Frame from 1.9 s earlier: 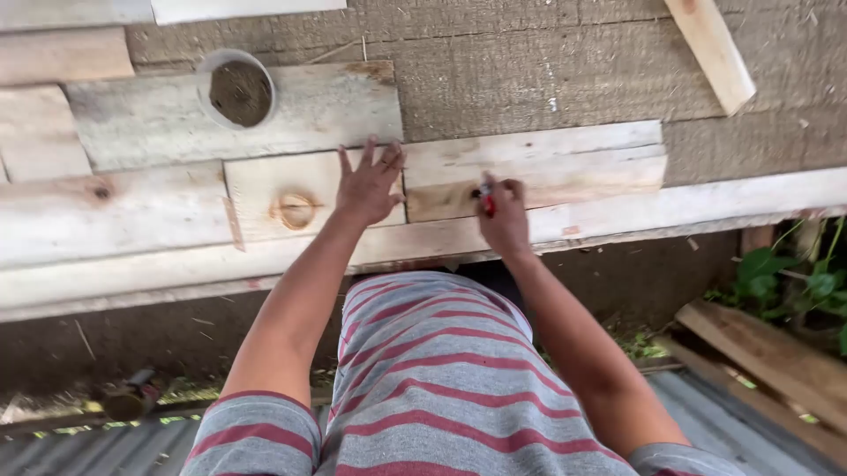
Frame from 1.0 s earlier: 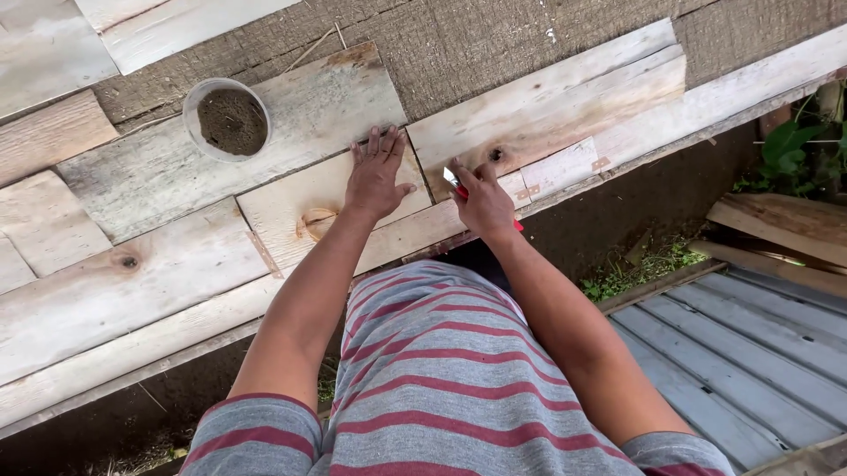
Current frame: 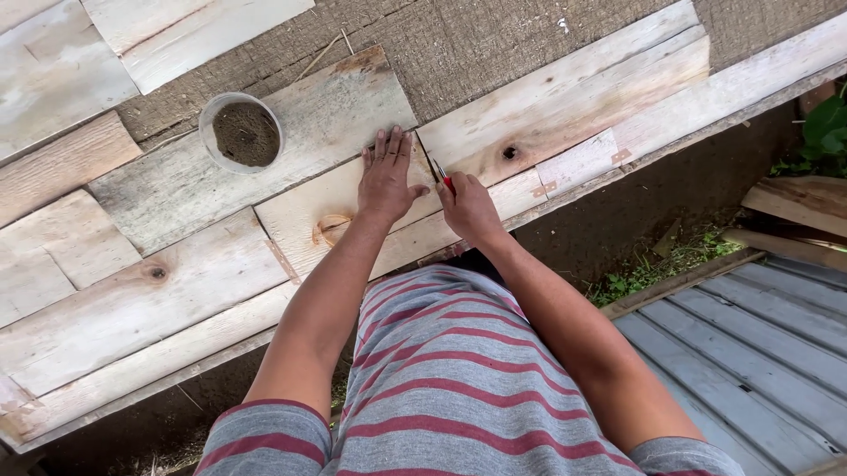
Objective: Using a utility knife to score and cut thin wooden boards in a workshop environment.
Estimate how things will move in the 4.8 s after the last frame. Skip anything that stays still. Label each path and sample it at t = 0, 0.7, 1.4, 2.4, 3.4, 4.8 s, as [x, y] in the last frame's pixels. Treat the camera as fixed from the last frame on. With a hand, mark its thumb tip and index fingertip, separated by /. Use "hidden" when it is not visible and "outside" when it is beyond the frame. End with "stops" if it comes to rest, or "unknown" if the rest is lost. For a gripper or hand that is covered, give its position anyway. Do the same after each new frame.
red utility knife: [446, 181] [419, 145] [417, 144] [425, 158] [432, 177] [426, 154]
right hand: [438, 185]/[449, 188] [422, 158]/[429, 162] [422, 157]/[426, 161] [427, 182]/[434, 180] [435, 193]/[442, 194] [433, 184]/[435, 175]

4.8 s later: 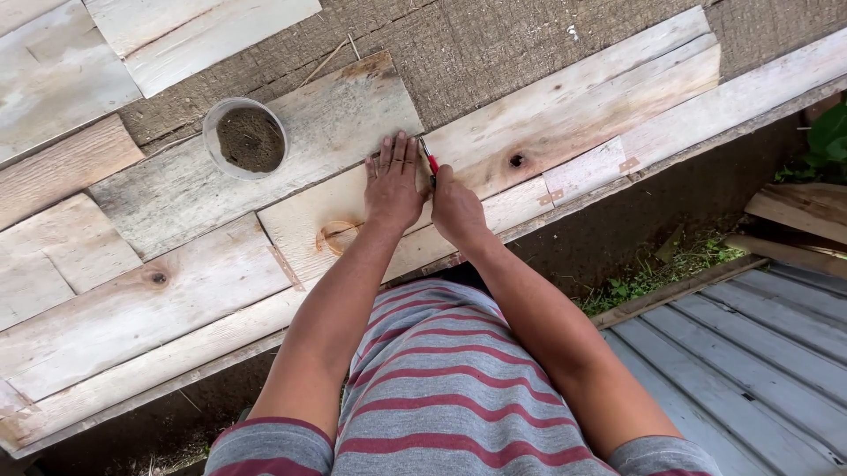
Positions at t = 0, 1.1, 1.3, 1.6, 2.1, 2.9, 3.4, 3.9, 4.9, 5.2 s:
red utility knife: [431, 163] [439, 176] [442, 184] [445, 192] [456, 211] [431, 161] [431, 169] [452, 207] [487, 194] [468, 181]
left hand: [430, 193]/[412, 141] [430, 204]/[412, 143] [432, 205]/[412, 142] [432, 203]/[411, 142] [432, 203]/[413, 141] [427, 205]/[412, 143] [427, 205]/[410, 143] [430, 203]/[412, 141] [422, 159]/[420, 139] [419, 151]/[429, 140]
right hand: [438, 193]/[440, 184] [450, 210]/[449, 198] [453, 215]/[451, 202] [457, 221]/[458, 202] [470, 241]/[468, 223] [434, 198]/[440, 186] [438, 198]/[441, 189] [466, 237]/[464, 221] [471, 215]/[487, 207] [456, 205]/[475, 194]

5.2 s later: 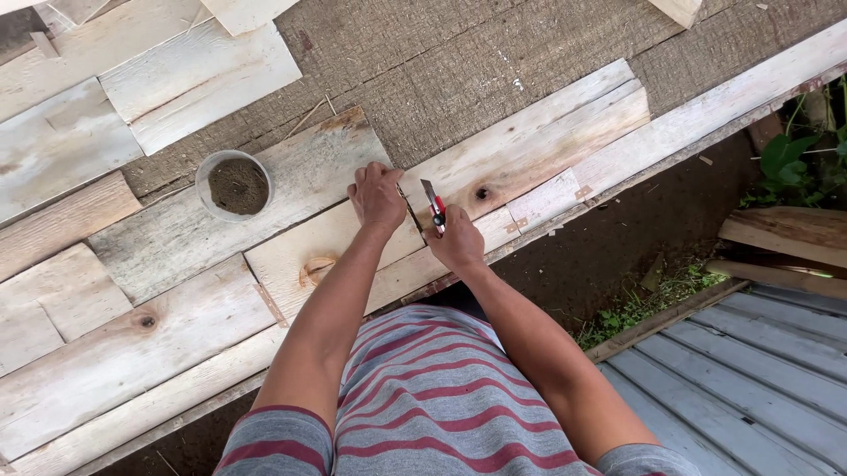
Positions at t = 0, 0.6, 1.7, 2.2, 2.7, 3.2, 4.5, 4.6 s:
red utility knife: [437, 212] [420, 190] [429, 169] [517, 185] [518, 172] [498, 181] [470, 192] [468, 192]
long thin board with dark knot: [527, 148] [527, 148] [527, 148] [559, 127] [559, 131] [547, 138] [525, 149] [524, 149]
left hand: [393, 188]/[401, 179] [382, 194]/[382, 182] [384, 172]/[396, 161] [426, 167]/[435, 149] [432, 161]/[439, 149] [426, 155]/[426, 157] [397, 141]/[403, 161] [395, 141]/[402, 161]
right hand: [428, 234]/[444, 223] [401, 204]/[401, 190] [405, 185]/[410, 164] [497, 195]/[515, 187] [508, 196]/[516, 177] [487, 203]/[500, 184] [460, 214]/[472, 199] [459, 214]/[470, 199]

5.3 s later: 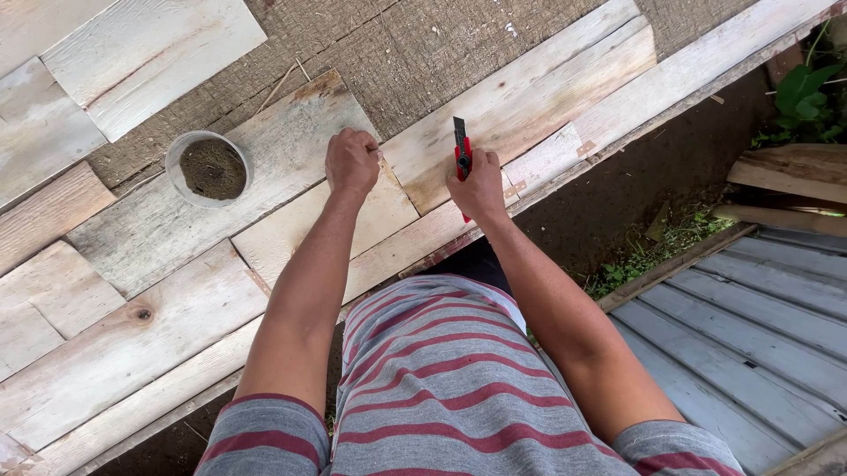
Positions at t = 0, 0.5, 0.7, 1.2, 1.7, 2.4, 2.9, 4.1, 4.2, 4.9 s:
red utility knife: [463, 157] [458, 156] [458, 159] [548, 100] [558, 90] [578, 88] [568, 105] [565, 107] [564, 107] [573, 97]
left hand: [380, 154]/[375, 152] [379, 152]/[375, 151] [380, 153]/[375, 152] [431, 166]/[391, 151] [459, 175]/[402, 148] [496, 159]/[425, 124] [494, 156]/[464, 119] [505, 176]/[464, 124] [506, 177]/[464, 124] [508, 162]/[465, 122]
right hand: [451, 180]/[465, 162] [448, 180]/[461, 164] [450, 181]/[462, 163] [541, 125]/[555, 88] [559, 118]/[566, 72] [584, 109]/[579, 78] [576, 123]/[576, 110] [574, 124]/[575, 109] [573, 125]/[575, 111] [575, 116]/[580, 102]

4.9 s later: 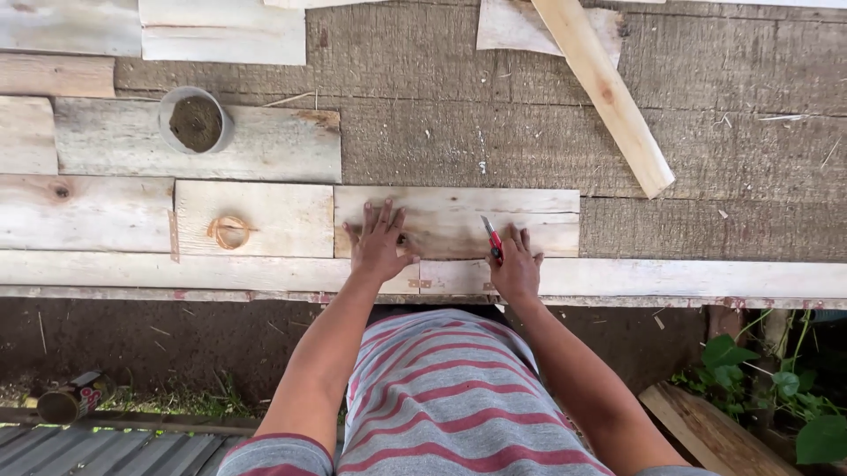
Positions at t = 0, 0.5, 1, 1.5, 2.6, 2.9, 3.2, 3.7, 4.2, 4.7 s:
red utility knife: [495, 243] [518, 232] [573, 187] [656, 17] outside [585, 56] [506, 135] [442, 181] [443, 182] [451, 150]
narrow tan strip: hidden hidden hidden hidden outside [552, 47] [477, 127] [415, 186] [403, 183] [414, 138]
left hand: [417, 259]/[403, 209] [412, 222]/[401, 201] [458, 176]/[451, 158] [582, 18]/outside outside [533, 84]/[537, 94] [480, 158]/[483, 164] [407, 179]/[405, 177] [384, 177]/[384, 176] [392, 140]/[394, 139]
right hand: [488, 257]/[499, 250] [499, 242]/[516, 242] [551, 194]/[566, 192] [645, 27]/[656, 20] outside [570, 61]/[574, 61] [492, 145]/[497, 141] [434, 199]/[436, 187] [428, 198]/[433, 187] [433, 163]/[439, 152]

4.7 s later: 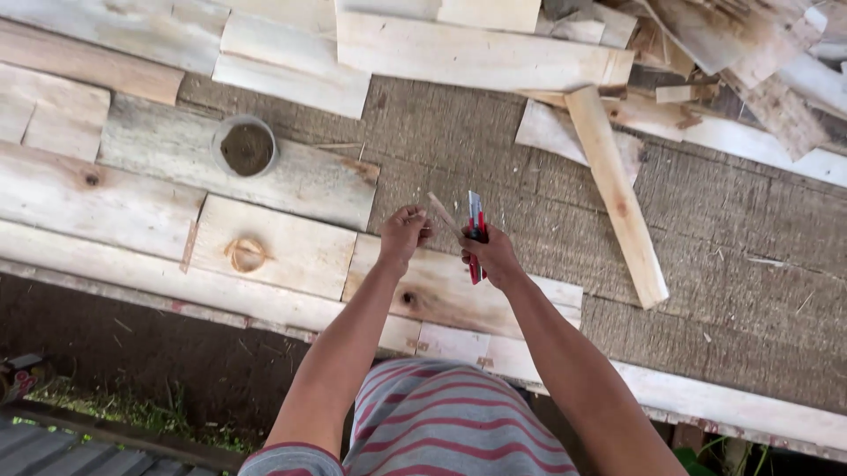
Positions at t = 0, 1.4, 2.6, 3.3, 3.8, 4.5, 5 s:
red utility knife: [476, 234] [493, 253] [473, 252] [372, 207] [371, 204] [362, 139] [365, 130]
left hand: [423, 212]/[424, 210] [425, 239]/[420, 223] [359, 272]/[354, 233] [341, 279]/[349, 233] [341, 279]/[348, 231] [340, 208]/[332, 168] [337, 145]/[340, 139]
right hand: [458, 243]/[464, 233] [474, 257]/[483, 254] [457, 258]/[474, 260] [356, 215]/[369, 217] [356, 216]/[374, 217] [352, 148]/[365, 146] [357, 141]/[370, 144]

